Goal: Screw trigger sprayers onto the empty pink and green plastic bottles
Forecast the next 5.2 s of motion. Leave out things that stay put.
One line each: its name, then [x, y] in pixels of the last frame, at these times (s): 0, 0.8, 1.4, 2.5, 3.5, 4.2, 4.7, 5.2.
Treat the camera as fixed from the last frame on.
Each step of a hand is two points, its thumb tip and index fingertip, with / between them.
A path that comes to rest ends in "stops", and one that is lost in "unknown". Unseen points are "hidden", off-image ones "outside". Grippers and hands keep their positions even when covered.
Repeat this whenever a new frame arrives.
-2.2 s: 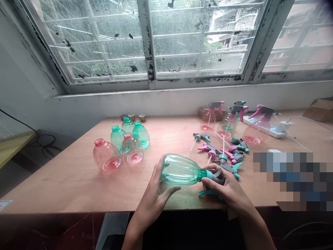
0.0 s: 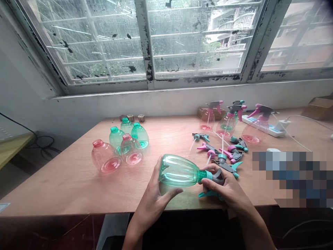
left hand: [179, 185]/[163, 156] [177, 182]/[167, 157] [179, 183]/[164, 157] [179, 186]/[162, 156] [179, 184]/[166, 156] [178, 183]/[165, 156] [173, 178]/[168, 157] [167, 174]/[167, 160]

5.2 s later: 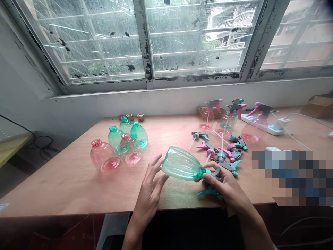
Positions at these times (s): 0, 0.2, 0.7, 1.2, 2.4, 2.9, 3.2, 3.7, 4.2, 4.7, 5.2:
green translucent plastic bottle: [182, 164] [182, 165] [183, 165] [179, 170] [181, 171] [181, 172] [180, 174] [178, 171] stops
gray and teal trigger sprayer: [215, 179] [215, 179] [216, 179] [214, 181] [214, 185] stops
left hand: [166, 173]/[166, 159] [173, 177]/[167, 159] [169, 175]/[168, 160] [170, 174]/[165, 156] [170, 179]/[166, 157] [170, 182]/[163, 158] [174, 188]/[158, 156] [170, 179]/[156, 156] [171, 180]/[161, 157] stops
right hand: [202, 173]/[202, 170] [202, 174]/[202, 170] [203, 174]/[204, 170] [200, 181]/[200, 173] [207, 168]/[201, 173] [208, 170]/[202, 174] [203, 177]/[201, 174] [207, 170]/[202, 165] [207, 170]/[201, 170] [206, 169]/[201, 172] [214, 167]/[200, 168]

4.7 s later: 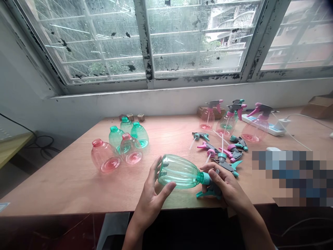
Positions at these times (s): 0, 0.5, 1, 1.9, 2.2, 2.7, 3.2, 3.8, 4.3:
gray and teal trigger sprayer: [213, 186] [213, 185] [213, 185] [214, 186] [216, 186] [216, 185] [216, 186] [216, 185] [218, 175]
left hand: [172, 179]/[162, 157] [171, 179]/[162, 158] [172, 180]/[163, 157] [174, 184]/[163, 158] [175, 185]/[165, 160] [176, 186]/[164, 158] unknown
right hand: [207, 169]/[201, 172] [214, 167]/[201, 169] [213, 166]/[200, 173] [214, 166]/[200, 173] [214, 166]/[201, 173] [214, 164]/[201, 172] [213, 164]/[202, 173] [214, 165]/[203, 172] [226, 167]/[216, 165]

